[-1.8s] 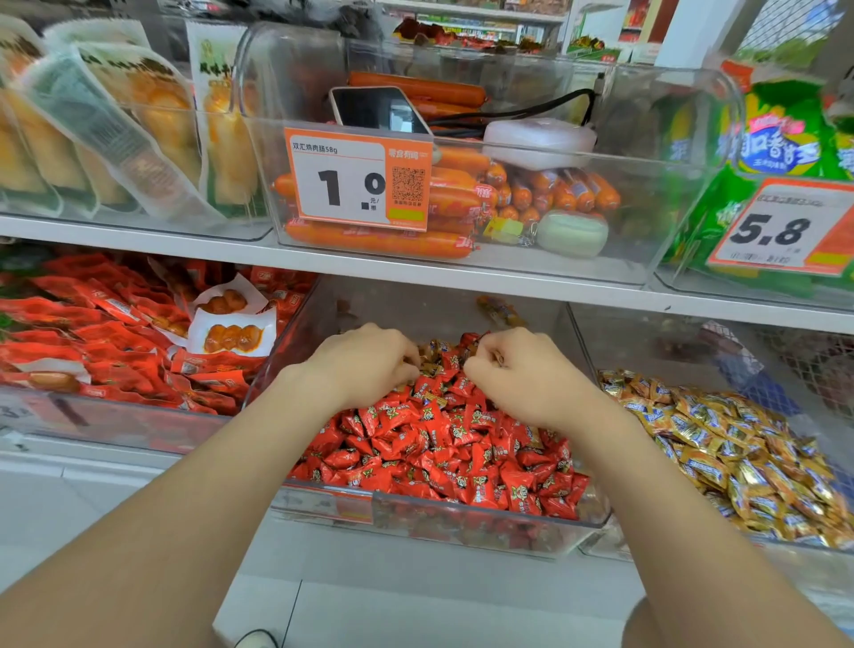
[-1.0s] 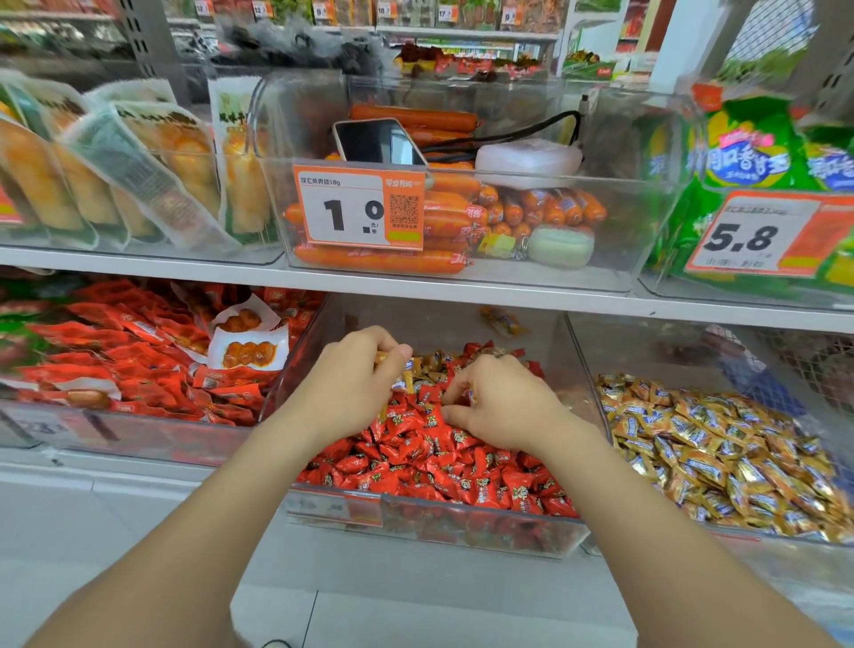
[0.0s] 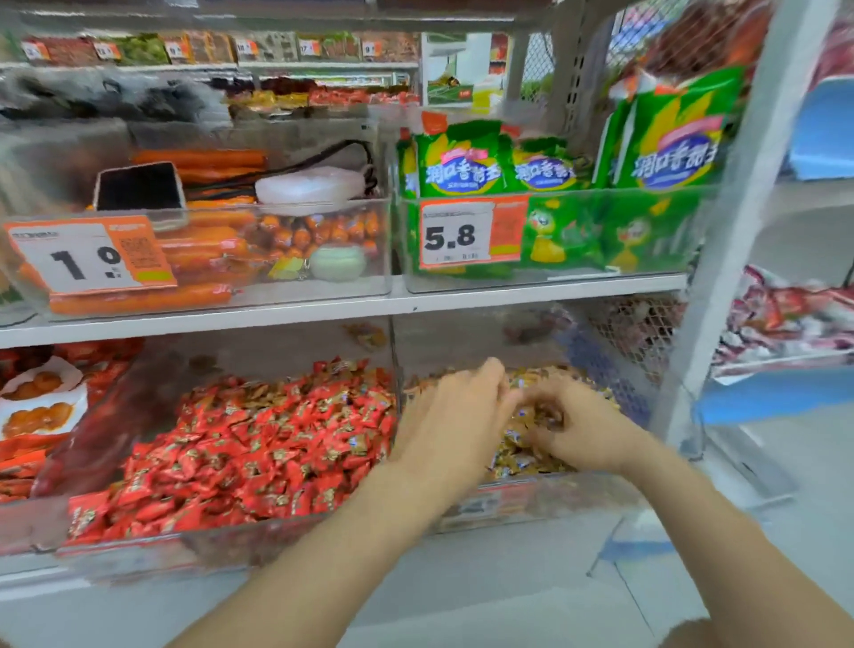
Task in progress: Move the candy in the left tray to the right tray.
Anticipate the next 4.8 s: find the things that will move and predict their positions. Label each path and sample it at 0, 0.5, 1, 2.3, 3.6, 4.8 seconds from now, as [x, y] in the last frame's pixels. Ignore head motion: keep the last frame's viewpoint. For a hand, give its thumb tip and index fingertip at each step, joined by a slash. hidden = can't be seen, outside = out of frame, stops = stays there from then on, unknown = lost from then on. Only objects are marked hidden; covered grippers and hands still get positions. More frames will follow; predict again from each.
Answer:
handful of gold-wrapped candies: hidden hidden hidden [258, 408] [295, 375] [520, 398]
left hand: [520, 386]/[500, 390] [467, 403]/[469, 397] [251, 387]/[193, 401] [246, 405]/[242, 402] [262, 438]/[269, 421] [438, 412]/[446, 400]
right hand: [524, 436]/[513, 420] [487, 387]/[465, 382] [289, 411]/[316, 386] [275, 447]/[255, 371] [288, 368]/[294, 376] [514, 406]/[496, 378]

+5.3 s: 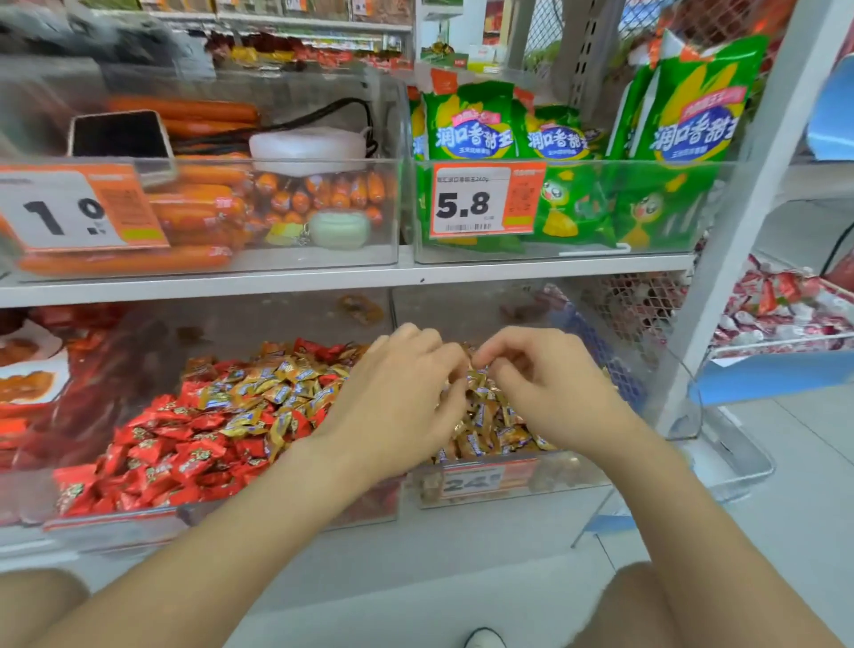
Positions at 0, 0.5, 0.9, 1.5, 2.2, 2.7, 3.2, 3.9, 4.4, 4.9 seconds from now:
handful of gold-wrapped candies: hidden hidden hidden hidden hidden [246, 361] [277, 380] [217, 359] [214, 365] [245, 389]
left hand: [457, 383]/[453, 385] [285, 442]/[298, 392] [278, 417]/[298, 403] [231, 370]/[243, 390] [251, 399]/[238, 399] [274, 363]/[242, 371] [286, 395]/[295, 380] [234, 355]/[238, 372] [236, 387]/[224, 385] [265, 402]/[267, 395]
right hand: [501, 363]/[477, 368] [325, 405]/[281, 390] [303, 386]/[288, 395] [262, 460]/[277, 438] [267, 396]/[299, 388] [308, 376]/[301, 381] [322, 354]/[299, 370] [296, 365]/[334, 382] [254, 398]/[284, 388] [267, 339]/[315, 371]

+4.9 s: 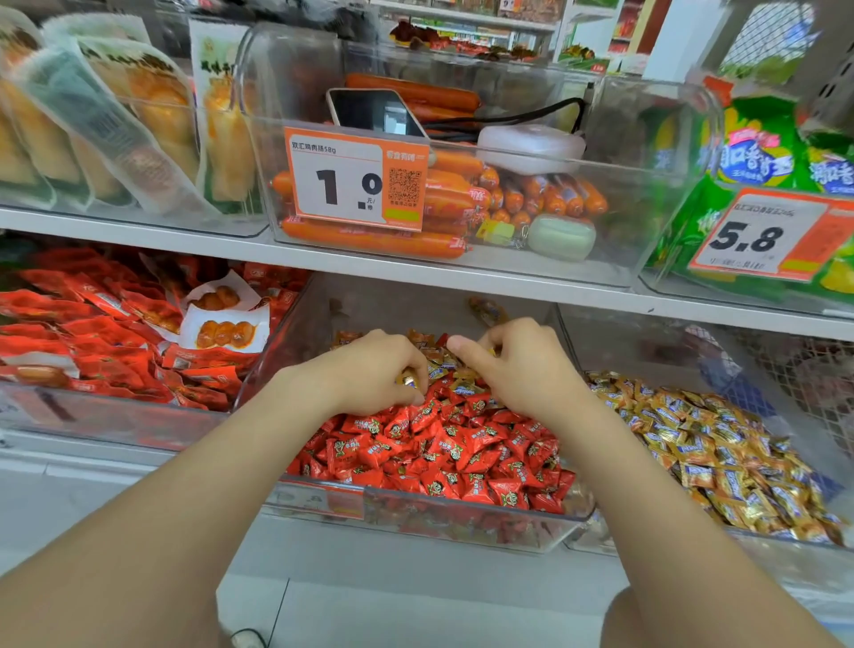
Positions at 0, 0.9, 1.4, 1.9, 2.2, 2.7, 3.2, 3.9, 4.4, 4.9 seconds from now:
handful of gold-wrapped candies: [408, 378] [407, 371] [406, 367] [460, 364] [644, 441] hidden hidden hidden hidden hidden
handful of gold-wrapped candies: hidden hidden [465, 340] [571, 374] [684, 439] hidden hidden hidden hidden hidden
left hand: [426, 396]/[426, 389] [405, 364]/[387, 361] [416, 388]/[404, 366] [480, 367]/[475, 359] [682, 451]/[677, 440] [711, 465]/[663, 412] [439, 374]/[464, 377] [458, 394]/[480, 377] [450, 353]/[457, 347] [416, 326]/[381, 365]
right hand: [453, 336]/[492, 378] [430, 384]/[405, 365] [456, 337]/[453, 350] [559, 352]/[544, 365] [668, 442]/[664, 409] [754, 434]/[728, 418] [561, 395]/[536, 386] [524, 404]/[489, 377] [527, 363]/[505, 348] [472, 383]/[463, 366]

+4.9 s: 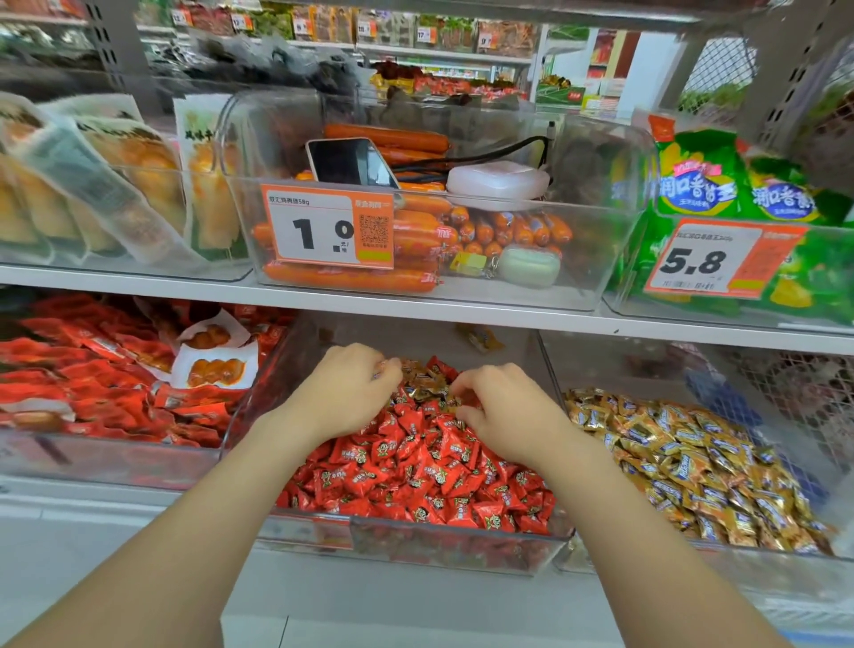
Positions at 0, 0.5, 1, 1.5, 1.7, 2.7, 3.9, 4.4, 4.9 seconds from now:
handful of gold-wrapped candies: hidden hidden hidden hidden hidden hidden hidden [423, 383] [444, 382]
left hand: [399, 355]/[366, 395] [380, 356]/[379, 375] [389, 405]/[377, 394] [392, 359]/[365, 376] [370, 366]/[371, 366] [399, 407]/[376, 394] [393, 398]/[397, 381] [391, 385]/[394, 379] [412, 378]/[409, 376]
right hand: [457, 407]/[448, 391] [465, 416]/[452, 399] [461, 367]/[435, 367] [422, 394]/[405, 379] [407, 405]/[398, 390] [423, 424]/[430, 422] [447, 382]/[429, 369] [427, 411]/[412, 377] [434, 383]/[447, 361]

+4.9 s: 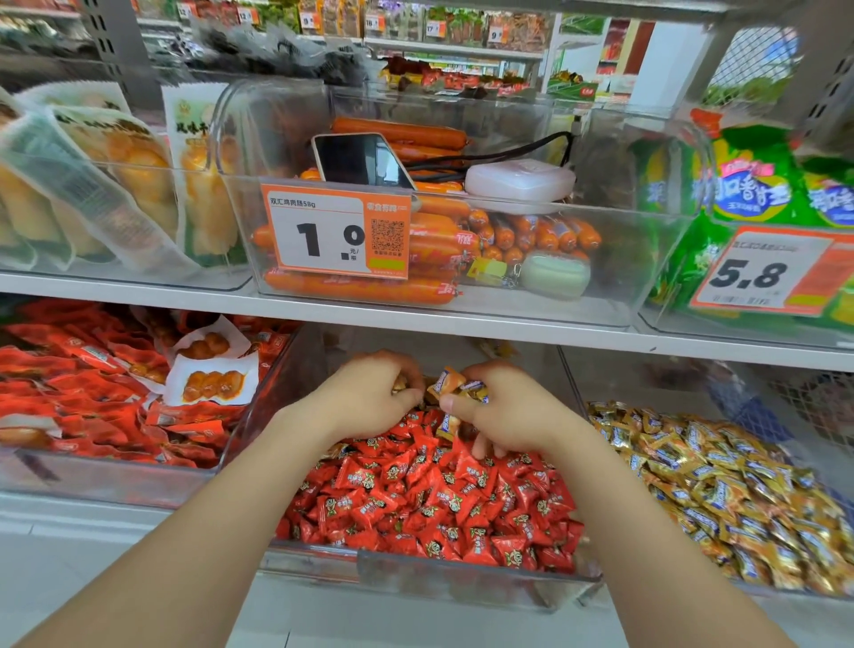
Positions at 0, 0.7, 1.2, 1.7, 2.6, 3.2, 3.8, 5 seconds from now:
handful of gold-wrapped candies: [402, 383] [568, 455] hidden hidden hidden hidden hidden hidden
handful of gold-wrapped candies: [456, 395] [704, 422] [772, 473] hidden hidden hidden hidden hidden
scoop of mixed red and gold candies: hidden hidden hidden hidden [431, 374] [426, 431] [414, 456] hidden
left hand: [422, 392]/[419, 388] [606, 465]/[603, 460] [722, 506]/[695, 450] [454, 427]/[441, 421] [432, 356]/[417, 374] [415, 415]/[410, 417] [407, 514]/[417, 405] [414, 415]/[414, 423]
right hand: [446, 397]/[459, 373] [684, 428]/[694, 432] [762, 485]/[738, 434] [583, 454]/[550, 443] [429, 426]/[448, 386] [443, 479]/[410, 395] [420, 514]/[401, 413] [452, 412]/[457, 425]

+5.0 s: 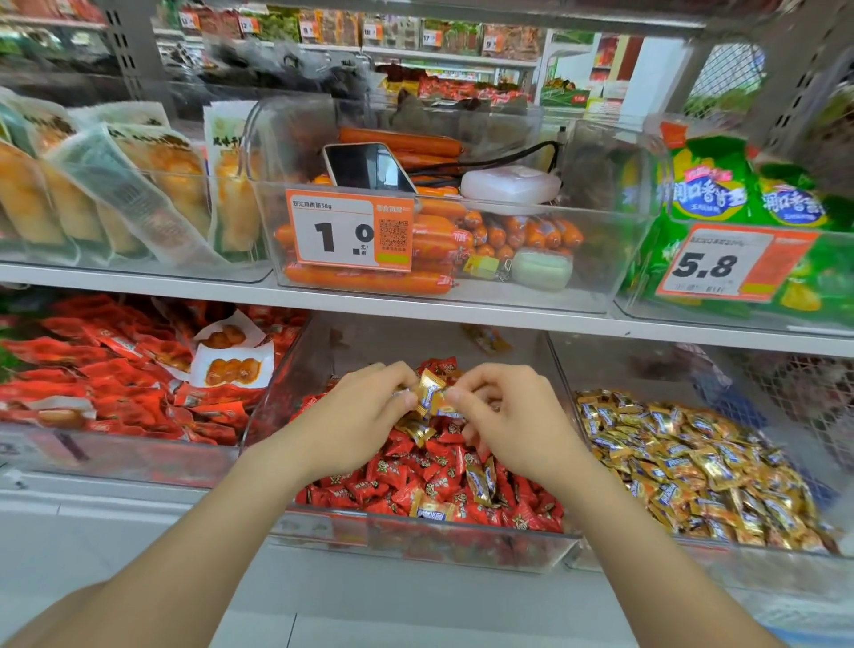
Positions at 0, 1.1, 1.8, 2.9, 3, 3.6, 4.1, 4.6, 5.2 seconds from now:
handful of gold-wrapped candies: hidden [421, 434] [417, 429] [364, 392] [363, 397] [370, 405] [401, 390] [706, 424] hidden
handful of gold-wrapped candies: [438, 395] hidden hidden [441, 383] [456, 374] [413, 402] [467, 397] [719, 455] hidden
left hand: [416, 396]/[416, 403] [443, 442]/[443, 456] [435, 452]/[416, 444] [393, 402]/[366, 400] [389, 412]/[365, 406] [378, 411]/[379, 402] [417, 391]/[413, 387] [718, 437]/[714, 414] [491, 400]/[487, 401]
right hand: [451, 393]/[455, 403] [475, 473]/[496, 456] [504, 393]/[516, 439] [439, 383]/[425, 391] [438, 368]/[447, 398] [408, 412]/[415, 398] [473, 374]/[477, 395] [703, 451]/[695, 445] [611, 427]/[583, 422]

